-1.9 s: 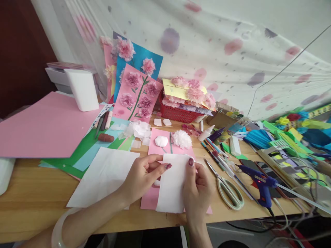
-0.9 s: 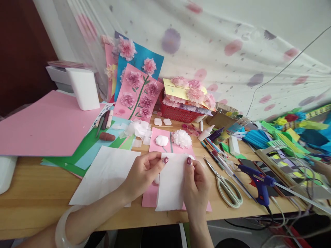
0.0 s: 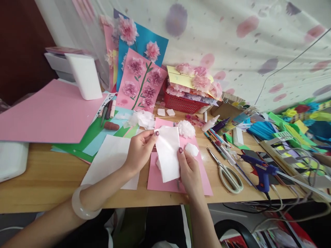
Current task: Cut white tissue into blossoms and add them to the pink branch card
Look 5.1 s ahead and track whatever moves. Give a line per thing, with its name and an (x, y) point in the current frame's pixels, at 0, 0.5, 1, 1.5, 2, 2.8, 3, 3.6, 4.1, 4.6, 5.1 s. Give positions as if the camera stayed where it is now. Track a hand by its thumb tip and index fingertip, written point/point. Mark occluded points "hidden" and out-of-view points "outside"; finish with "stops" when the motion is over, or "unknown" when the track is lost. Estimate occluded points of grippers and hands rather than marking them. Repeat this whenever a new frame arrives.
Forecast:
folded white tissue: (168, 153) (171, 149) (168, 143) (168, 141) (169, 140) (164, 133) (162, 133) (165, 135) (169, 138) (171, 142) (173, 145)
scissors with pale green handles: (224, 170) (224, 170) (224, 170) (224, 170) (224, 170) (234, 180) (211, 189) (204, 184) (203, 180) (201, 182) (202, 180)
left hand: (160, 133)/(162, 136) (170, 148)/(172, 138) (167, 142)/(162, 127) (168, 144)/(166, 133) (169, 146)/(168, 135) (161, 140)/(162, 127) (161, 140)/(162, 128) (164, 142)/(164, 129) (168, 146)/(168, 133) (170, 153)/(172, 137) (174, 155)/(170, 127)

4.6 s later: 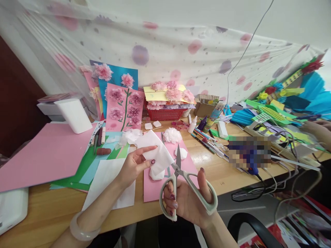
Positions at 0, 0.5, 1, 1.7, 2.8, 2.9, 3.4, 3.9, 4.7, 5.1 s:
scissors with pale green handles: (181, 179) (182, 177) (181, 177) (182, 179) (183, 178) (182, 177) (182, 172) (181, 165) (181, 168) (181, 169)
left hand: (154, 161)/(155, 147) (156, 162)/(152, 139) (155, 160)/(149, 136) (155, 161)/(148, 137) (155, 160)/(148, 137) (154, 160)/(148, 137) (156, 162)/(150, 139) (158, 164)/(152, 142) stops
right hand: (201, 166)/(173, 193) (201, 166)/(178, 191) (194, 167)/(177, 189) (198, 167)/(178, 192) (189, 169)/(183, 192) (188, 169)/(183, 192) (190, 164)/(179, 186) (187, 159)/(179, 177) (187, 161)/(180, 184) (185, 163)/(181, 185)

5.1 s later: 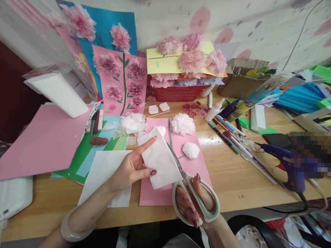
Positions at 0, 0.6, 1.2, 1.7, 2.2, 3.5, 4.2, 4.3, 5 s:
folded white tissue: (160, 159) (163, 165) (165, 167) (168, 173) (170, 177) (178, 169) (181, 175) stops
scissors with pale green handles: (187, 182) (184, 177) (185, 174) (187, 176) (190, 177) (230, 164) stops
left hand: (156, 170)/(154, 137) (159, 177)/(162, 145) (161, 176)/(163, 146) (164, 184)/(168, 152) (165, 183)/(169, 153) (173, 165)/(167, 138) (166, 165)/(170, 138) (166, 166)/(170, 139) (164, 169)/(174, 146)
right hand: (193, 172)/(184, 199) (193, 167)/(178, 197) (193, 167)/(177, 195) unknown

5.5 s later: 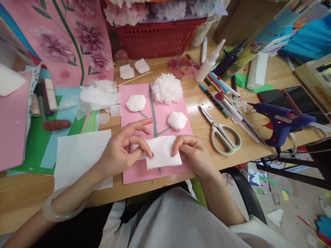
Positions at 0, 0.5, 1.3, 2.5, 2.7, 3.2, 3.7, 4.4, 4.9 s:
folded white tissue: (163, 152) (167, 136) (155, 133) (152, 132) (154, 127) (152, 127) (137, 122) (132, 109) (85, 115)
scissors with pale green handles: (219, 129) (219, 129) (219, 129) (219, 129) (219, 129) (219, 129) (219, 132) (200, 159) (126, 183)
left hand: (142, 146)/(152, 120) (152, 151)/(151, 138) (153, 147)/(163, 155) (146, 144)/(139, 145) (142, 146)/(127, 144) (141, 145)/(152, 136) (132, 136)/(134, 129) (125, 119)/(119, 108) (91, 133)/(79, 125)
right hand: (174, 148)/(175, 155) (181, 138)/(182, 146) (171, 140)/(171, 148) (155, 146)/(162, 132) (158, 141)/(164, 129) (151, 143)/(157, 133) (225, 138)/(224, 133) (206, 182)/(192, 165) (166, 186)/(98, 192)

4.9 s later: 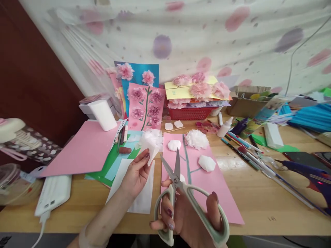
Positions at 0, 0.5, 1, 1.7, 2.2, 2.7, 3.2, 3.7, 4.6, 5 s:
folded white tissue: (150, 146) (155, 155) (162, 160) (163, 159) (169, 164) (168, 164) (176, 167) (187, 168) (208, 182) (200, 178)
scissors with pale green handles: (180, 191) (178, 186) (184, 190) (183, 187) (185, 182) (187, 190) (195, 189) (230, 176) (254, 181) (254, 181)
left hand: (148, 158)/(146, 151) (155, 163)/(151, 157) (160, 167)/(158, 162) (159, 165)/(157, 156) (164, 170)/(164, 161) (166, 171)/(165, 161) (172, 175)/(172, 165) (181, 176)/(188, 170) (200, 185)/(209, 182) (196, 174)/(186, 155)
right hand: (212, 190)/(168, 187) (204, 180)/(167, 182) (198, 182)/(174, 190) (194, 180)/(174, 190) (200, 172)/(177, 193) (203, 177)/(183, 210) (214, 176)/(187, 210) (228, 186)/(231, 176) (219, 190)/(210, 172) (208, 180)/(201, 174)

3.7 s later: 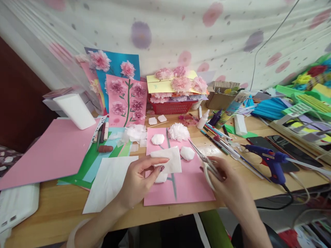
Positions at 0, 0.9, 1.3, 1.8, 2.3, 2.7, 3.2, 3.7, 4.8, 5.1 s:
folded white tissue: (167, 160) (185, 170) (179, 167) (178, 170) (179, 165) (179, 162) (177, 163) (159, 147) stops
scissors with pale green handles: (205, 163) (223, 164) (223, 164) (223, 164) (223, 164) (223, 164) (223, 164) (224, 167) (187, 197) (187, 192)
left hand: (161, 168)/(167, 162) (178, 173)/(186, 170) (175, 164)/(168, 148) (170, 161)/(166, 150) (167, 157)/(167, 152) (178, 168)/(176, 161) (175, 165)/(174, 163) (157, 150)/(156, 148) (152, 149)/(152, 148) (155, 149)/(154, 151)
right hand: (203, 171)/(206, 162) (194, 176)/(187, 161) (186, 169)/(181, 164) (189, 171)/(185, 170) (191, 169)/(188, 173) (191, 169)/(187, 176) (190, 173)/(184, 174) (229, 172)/(230, 170) (211, 184)/(183, 207) (209, 179)/(184, 205)

